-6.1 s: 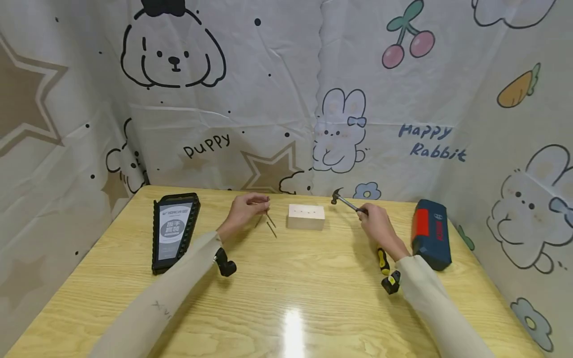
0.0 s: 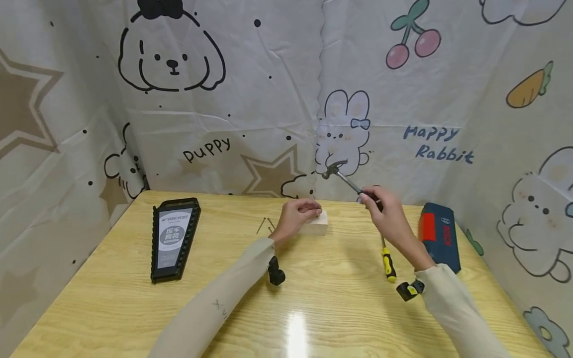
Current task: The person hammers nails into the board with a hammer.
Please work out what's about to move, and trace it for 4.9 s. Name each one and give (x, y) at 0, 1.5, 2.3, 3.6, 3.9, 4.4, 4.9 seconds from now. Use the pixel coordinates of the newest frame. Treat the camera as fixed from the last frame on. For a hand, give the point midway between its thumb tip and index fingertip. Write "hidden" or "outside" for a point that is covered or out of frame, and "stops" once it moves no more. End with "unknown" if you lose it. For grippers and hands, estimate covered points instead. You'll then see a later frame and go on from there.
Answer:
small claw hammer: (353, 185) (354, 182) (343, 206) (347, 206) (353, 201) (350, 205) (348, 194)
left hand: (319, 208) (320, 209) (319, 209) (320, 208) (320, 209) (305, 203) (275, 219)
right hand: (355, 199) (357, 197) (351, 214) (354, 215) (354, 211) (347, 210) (354, 205)

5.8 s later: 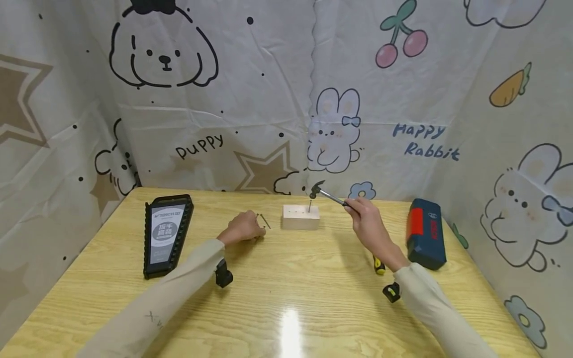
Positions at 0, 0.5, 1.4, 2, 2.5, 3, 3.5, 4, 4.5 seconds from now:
thin metal nail: (268, 229) (272, 221) (279, 219) (291, 201) (304, 203) stops
left hand: (259, 232) (272, 221) (278, 217) (292, 199) (305, 201) stops

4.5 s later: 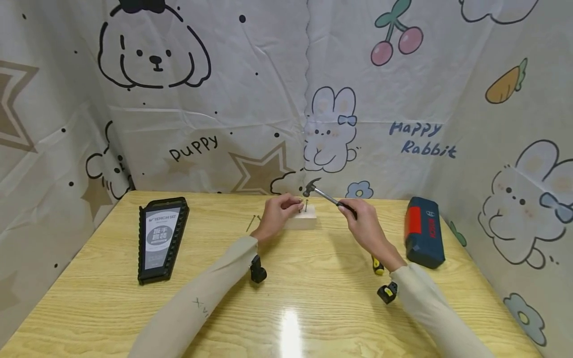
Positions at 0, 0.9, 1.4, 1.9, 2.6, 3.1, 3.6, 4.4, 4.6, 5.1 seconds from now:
small claw hammer: (330, 199) (332, 191) (330, 198) (326, 198) (333, 180) (329, 195) (324, 199) (322, 200) (327, 196) (323, 200)
right hand: (337, 205) (337, 200) (336, 203) (334, 205) (336, 193) (334, 204) stops

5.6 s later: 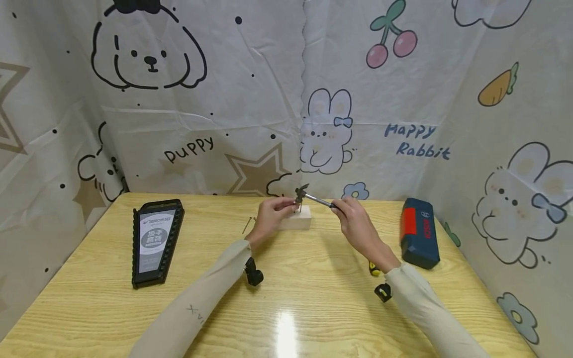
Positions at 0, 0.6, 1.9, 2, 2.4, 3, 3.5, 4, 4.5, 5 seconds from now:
small claw hammer: (321, 201) (320, 198) (323, 198) (326, 193) (318, 203) (320, 203) (326, 187) (323, 199) (324, 198) (324, 210)
right hand: (329, 208) (328, 202) (331, 205) (333, 200) (327, 209) (328, 208) (332, 195) (330, 205) (324, 210) (322, 221)

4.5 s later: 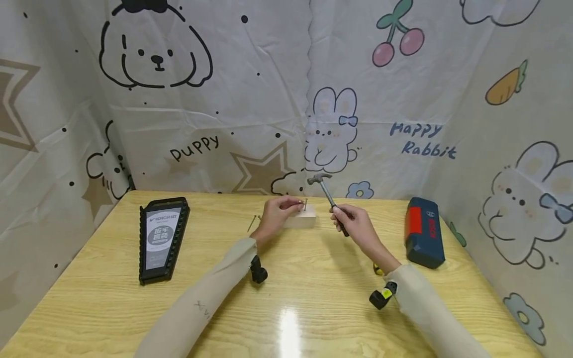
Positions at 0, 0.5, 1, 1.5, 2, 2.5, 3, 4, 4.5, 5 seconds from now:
small claw hammer: (329, 197) (329, 209) (335, 203) (334, 203) (336, 204) (337, 204) (334, 204) (329, 201) (325, 199) (320, 195)
thin metal nail: (252, 223) (251, 223) (250, 223) (249, 223) (249, 223) (260, 206) (280, 199) (293, 205) stops
left hand: (302, 203) (290, 199) (261, 203) (252, 220) (248, 222) (262, 203) (282, 196) (295, 199) stops
right hand: (328, 209) (326, 220) (337, 213) (338, 213) (339, 213) (341, 214) (338, 214) (333, 211) (329, 210) (327, 203)

